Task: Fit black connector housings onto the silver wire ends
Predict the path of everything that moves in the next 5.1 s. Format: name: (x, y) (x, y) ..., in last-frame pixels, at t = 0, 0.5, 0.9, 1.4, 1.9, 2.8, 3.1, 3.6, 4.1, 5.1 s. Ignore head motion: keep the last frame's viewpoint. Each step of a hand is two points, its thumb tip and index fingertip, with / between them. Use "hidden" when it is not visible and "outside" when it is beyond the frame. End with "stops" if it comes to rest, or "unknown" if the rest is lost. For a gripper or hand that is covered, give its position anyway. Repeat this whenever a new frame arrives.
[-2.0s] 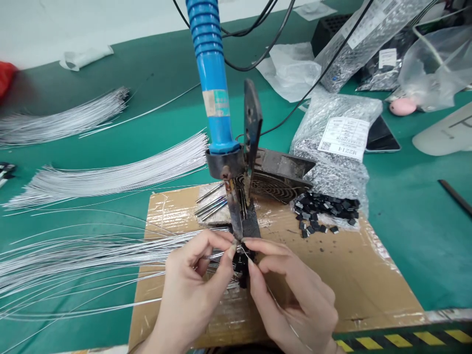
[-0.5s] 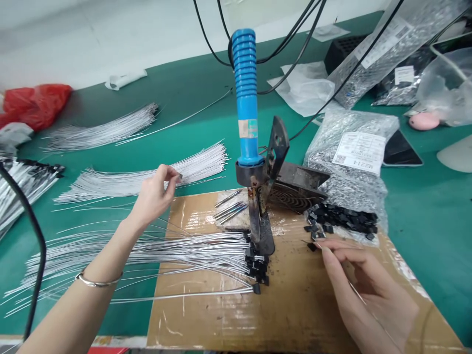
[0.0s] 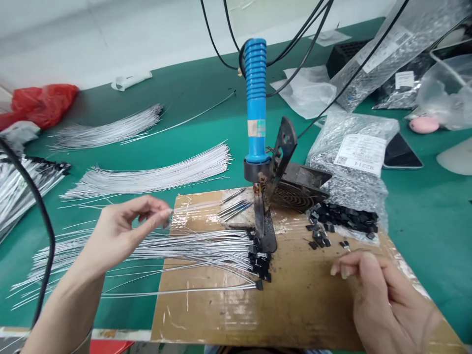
thin silver solder wire: (331, 295) (306, 309) (308, 297) (307, 300) (298, 303) (309, 304) (307, 298) (306, 293) (298, 283) (298, 290)
small bunch of silver-white wires: (114, 206) (162, 250) (170, 255) (168, 261) (168, 265) stops
left hand: (171, 212)/(168, 219) (210, 267)/(208, 285) (201, 265)/(217, 268) (214, 273)/(233, 266) (254, 275)/(258, 291) (257, 266)/(256, 284) (260, 267)/(260, 283) (258, 269)/(255, 287) (262, 270)/(256, 293) (256, 266)/(257, 283)
right hand: (360, 254)/(345, 268) (270, 281)/(271, 298) (269, 272)/(278, 293) (272, 274)/(280, 300) (265, 273)/(268, 299) (271, 270)/(267, 282) (268, 270)/(259, 270) (267, 270)/(262, 279) (267, 274)/(263, 284) (270, 269)/(263, 276)

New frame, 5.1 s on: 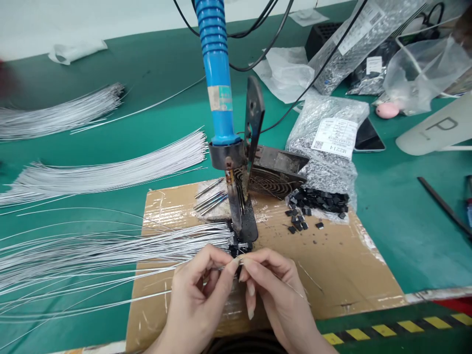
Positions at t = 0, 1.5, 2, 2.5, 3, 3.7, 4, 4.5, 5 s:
thin silver solder wire: (276, 279) (279, 279) (278, 272) (277, 273) (280, 285) (363, 271) (375, 276) (377, 282) (304, 273)
small black connector housing: (319, 225) (319, 225) (319, 225) (319, 225) (319, 225) (319, 225) (322, 226) (318, 233) (256, 246)
left hand: (235, 260)/(237, 277) (234, 261)/(234, 278) (234, 265)/(234, 282) (235, 261)/(235, 279) (235, 258)/(236, 272) (231, 258)/(232, 270) (229, 260)/(230, 269) (229, 257)/(232, 267) (231, 256)/(234, 268)
right hand: (248, 263)/(241, 270) (246, 265)/(241, 274) (247, 266)/(246, 281) (248, 260)/(242, 275) (249, 263)/(239, 269) (322, 229)/(322, 230) (328, 228)/(327, 226) (322, 233)/(322, 231) (256, 243)/(257, 252)

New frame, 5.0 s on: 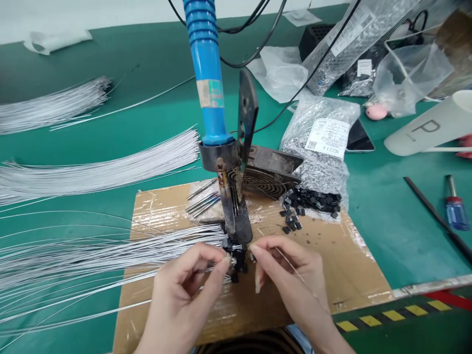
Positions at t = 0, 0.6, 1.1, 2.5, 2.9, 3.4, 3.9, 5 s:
thin silver solder wire: (299, 275) (284, 280) (283, 282) (284, 280) (285, 280) (284, 280) (284, 283) (272, 277)
small black connector housing: (250, 250) (237, 253) (238, 255) (237, 255) (238, 256) (238, 256) (237, 255) (227, 236)
left hand: (225, 260)/(228, 272) (233, 262)/(233, 278) (236, 262)/(235, 280) (237, 262)/(235, 279) (235, 261)/(236, 278) (237, 262)/(236, 277) (234, 257)/(233, 271) (226, 240)/(226, 252)
right hand: (251, 246)/(252, 255) (239, 255)/(238, 265) (240, 256)/(238, 263) (242, 255)/(238, 264) (242, 254)/(241, 263) (242, 255)/(240, 265) (256, 251)/(240, 245) (252, 254)/(256, 270)

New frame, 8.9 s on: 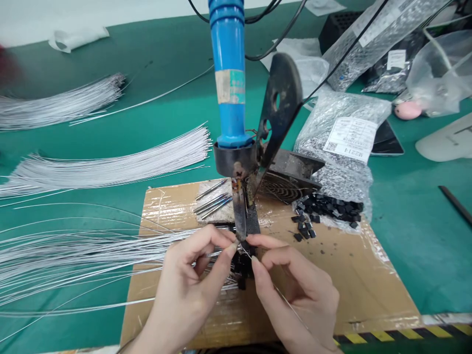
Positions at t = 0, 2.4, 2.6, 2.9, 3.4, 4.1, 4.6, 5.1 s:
thin silver solder wire: (281, 294) hidden hidden (297, 313) (299, 309) (295, 308) stops
small bunch of silver-white wires: (129, 265) (123, 275) (126, 272) (130, 272) (132, 267) stops

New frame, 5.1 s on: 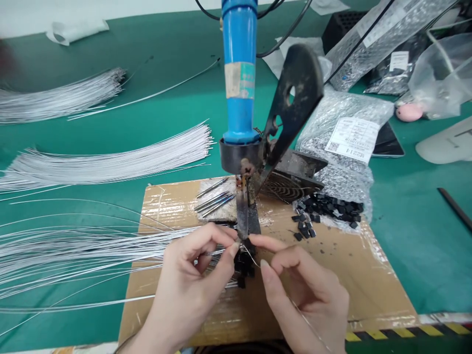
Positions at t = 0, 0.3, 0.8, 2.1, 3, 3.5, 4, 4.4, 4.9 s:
thin silver solder wire: (294, 305) (295, 307) (294, 305) (326, 295) (359, 280) (352, 271) (319, 294) (284, 319) (287, 332)
small bunch of silver-white wires: (129, 265) (129, 265) (128, 266) (122, 270) hidden hidden hidden hidden hidden
small bunch of silver-white wires: hidden hidden hidden hidden hidden hidden (35, 251) (89, 292) (112, 293)
left hand: (236, 246)/(240, 259) (238, 246)/(242, 258) (237, 246)/(240, 259) (227, 247)/(231, 259) (190, 176)/(191, 163) (187, 174)/(184, 159) (154, 251)/(153, 270) (212, 296)/(207, 321) (223, 298)/(218, 322)
right hand: (265, 266)/(270, 286) (265, 264)/(270, 284) (265, 262)/(268, 283) (288, 249)/(293, 261) (325, 239)/(330, 246) (319, 238)/(324, 242) (345, 254)/(326, 266) (246, 297)/(250, 322) (258, 316)/(249, 336)

